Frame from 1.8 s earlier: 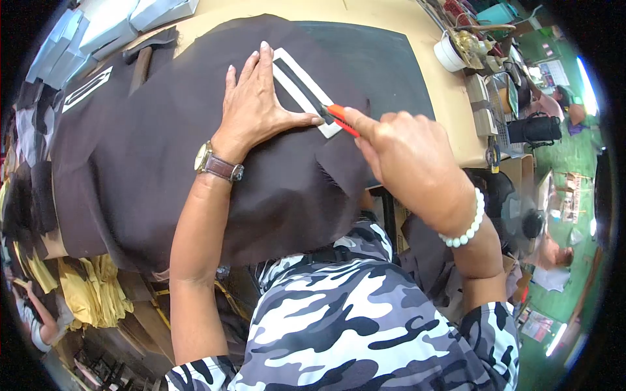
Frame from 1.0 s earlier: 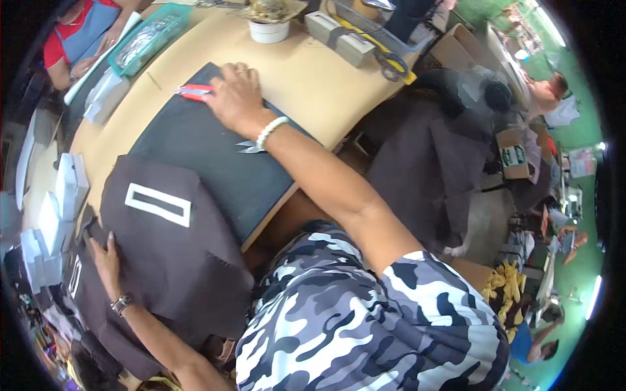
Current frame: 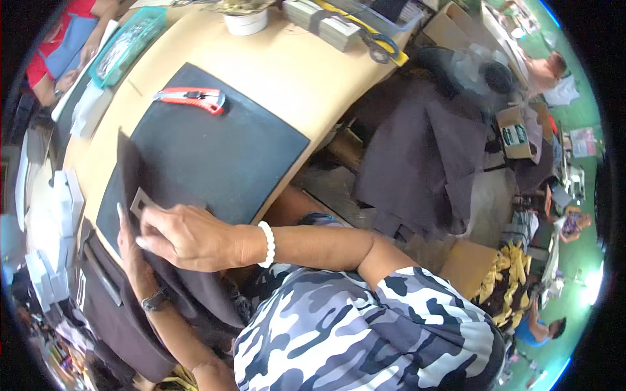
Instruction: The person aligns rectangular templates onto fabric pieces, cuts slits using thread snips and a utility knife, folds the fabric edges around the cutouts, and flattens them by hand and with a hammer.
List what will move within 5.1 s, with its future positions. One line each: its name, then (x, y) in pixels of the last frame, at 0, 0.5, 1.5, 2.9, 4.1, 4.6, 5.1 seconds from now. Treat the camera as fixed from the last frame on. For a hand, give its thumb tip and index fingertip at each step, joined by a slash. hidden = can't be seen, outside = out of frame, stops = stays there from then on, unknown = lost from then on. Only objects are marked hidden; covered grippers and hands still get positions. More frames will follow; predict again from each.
dark brown fabric piece with white rectangular frame: (171, 274) (182, 261) (169, 259) (163, 263) (159, 262) (152, 258) (155, 248)
black thread snips: hidden hidden (181, 203) (185, 216) hidden (187, 215) (183, 206)
left hand: (125, 214)/(133, 208) (131, 227)/(134, 222) (136, 214)/(140, 206) (138, 232)/(141, 225) (134, 226)/(128, 217) (133, 228)/(141, 225) (144, 223)/(142, 214)
right hand: (146, 240)/(154, 230) (170, 212)/(166, 215) (159, 202)/(165, 200) (158, 222)/(167, 215) (163, 227)/(168, 221) (160, 214)/(165, 209) (160, 210)/(166, 204)

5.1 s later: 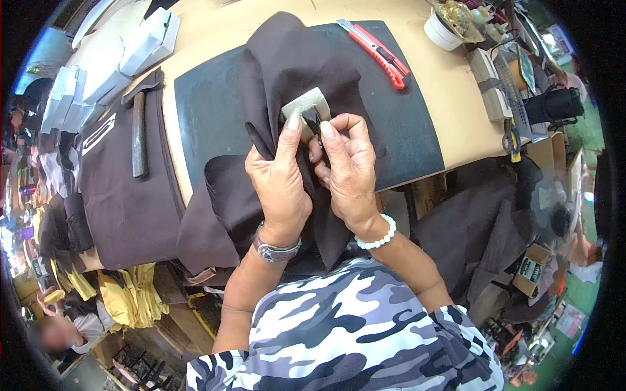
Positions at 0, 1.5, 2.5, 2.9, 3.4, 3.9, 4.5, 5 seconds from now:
dark brown fabric piece with white rectangular frame: (284, 156) (263, 160) (137, 226) (239, 187) (234, 196) (229, 199) (230, 205) (232, 210)
black thread snips: (320, 137) (368, 163) (343, 160) (332, 159) (319, 151) (318, 145) (309, 144) (314, 164)
left hand: (295, 123)/(296, 112) (233, 92)/(221, 70) (112, 121)/(110, 127) (282, 119)/(284, 108) (267, 107)/(271, 100) (275, 118)/(279, 111) (275, 117)/(287, 122) (277, 133)/(282, 126)
right hand: (325, 126)/(328, 125) (337, 183)/(336, 167) (381, 125)/(373, 116) (331, 140)/(309, 130) (319, 132)/(314, 131) (311, 126)/(319, 120) (311, 144)/(322, 137) (320, 151)/(323, 148)

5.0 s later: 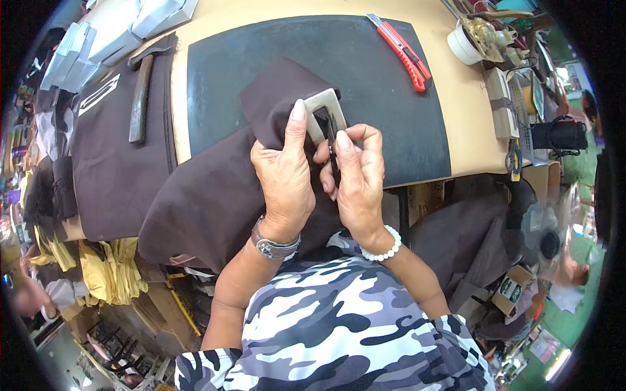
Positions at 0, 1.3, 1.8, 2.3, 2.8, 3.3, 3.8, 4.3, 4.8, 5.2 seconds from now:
dark brown fabric piece with white rectangular frame: (240, 186) (251, 170) (252, 167) (250, 156) (276, 166) (280, 171) (284, 170) (279, 170) (268, 170) (257, 166)
black thread snips: (333, 149) hidden (419, 121) stops
left hand: (302, 109)/(308, 104) (316, 91)/(322, 94) (317, 94)/(324, 96) (298, 82)/(307, 86) (262, 101)/(264, 97) (327, 135)/(339, 124) (319, 128)/(328, 122) (318, 128)/(326, 124) (298, 116)/(298, 106) (280, 105)/(281, 84)
right hand: (343, 136)/(343, 134) (377, 126)/(385, 101) (338, 101)/(341, 95) (337, 103)/(336, 88) (361, 150)/(366, 112) (358, 150)/(372, 109) (374, 173)/(368, 149) (365, 147)/(377, 112) (348, 137)/(361, 94) (323, 119)/(337, 75)

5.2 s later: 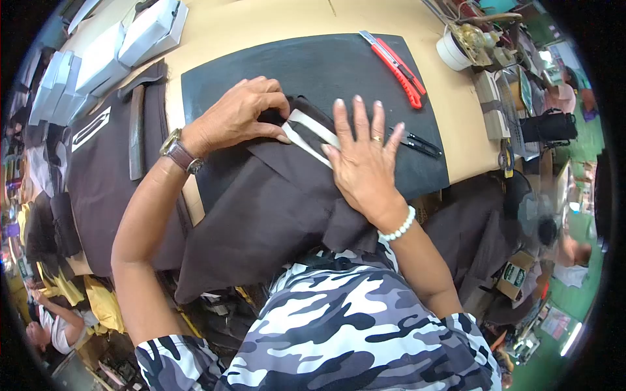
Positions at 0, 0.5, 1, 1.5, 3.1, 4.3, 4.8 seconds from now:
dark brown fabric piece with white rectangular frame: (269, 200) (263, 206) (280, 194) (257, 165) (63, 37) (264, 139) (277, 131)
left hand: (285, 138)/(284, 116) (281, 140)/(282, 113) (288, 227)/(260, 190) (309, 246)/(299, 204) unknown
right hand: (328, 147)/(338, 103) (294, 136)/(297, 84) (268, 121)/(267, 89) outside unknown

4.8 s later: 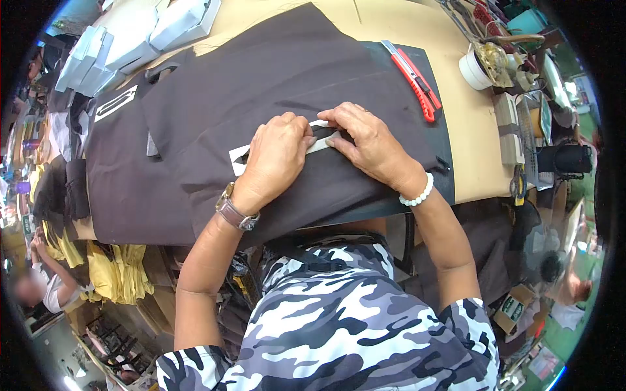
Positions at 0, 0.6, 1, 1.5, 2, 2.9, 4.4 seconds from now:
dark brown fabric piece with white rectangular frame: (289, 127) (296, 124) (299, 124) (296, 127) (291, 127) (273, 133) (251, 146)
left hand: (309, 138)/(303, 135) (309, 139)/(302, 138) (306, 149)/(300, 137) (287, 150)/(283, 145) (278, 158)/(288, 148) (269, 167)/(262, 159) (238, 182)/(228, 173)
right hand: (334, 141)/(325, 118) (333, 141)/(328, 119) (333, 141)/(326, 124) (332, 142)/(325, 126) (336, 146)/(329, 143) (297, 142)/(289, 99) (256, 162)/(233, 134)

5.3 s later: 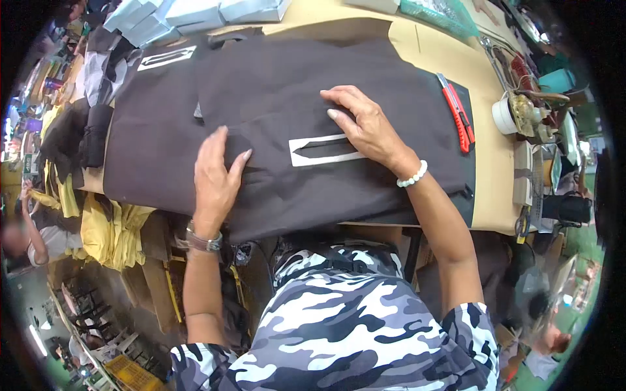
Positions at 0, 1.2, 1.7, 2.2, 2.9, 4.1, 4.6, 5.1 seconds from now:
dark brown fabric piece with white rectangular frame: (313, 132) (193, 181) (152, 236) (188, 239) (120, 294) (171, 116) (166, 126) (134, 146)
left hand: (243, 153)/(226, 129) (115, 274)/(115, 273) (25, 246)/(24, 236) (147, 298)/(150, 287) (114, 328)/(116, 322) (154, 69)/(141, 53) (170, 97)/(159, 82) (133, 84)/(145, 83)
right hand: (331, 116)/(324, 96) (251, 277)/(245, 266) (118, 254)/(108, 224) (229, 330)/(216, 325) outside (208, 39)/(215, 35) (221, 69)/(215, 68) (176, 224)/(172, 213)

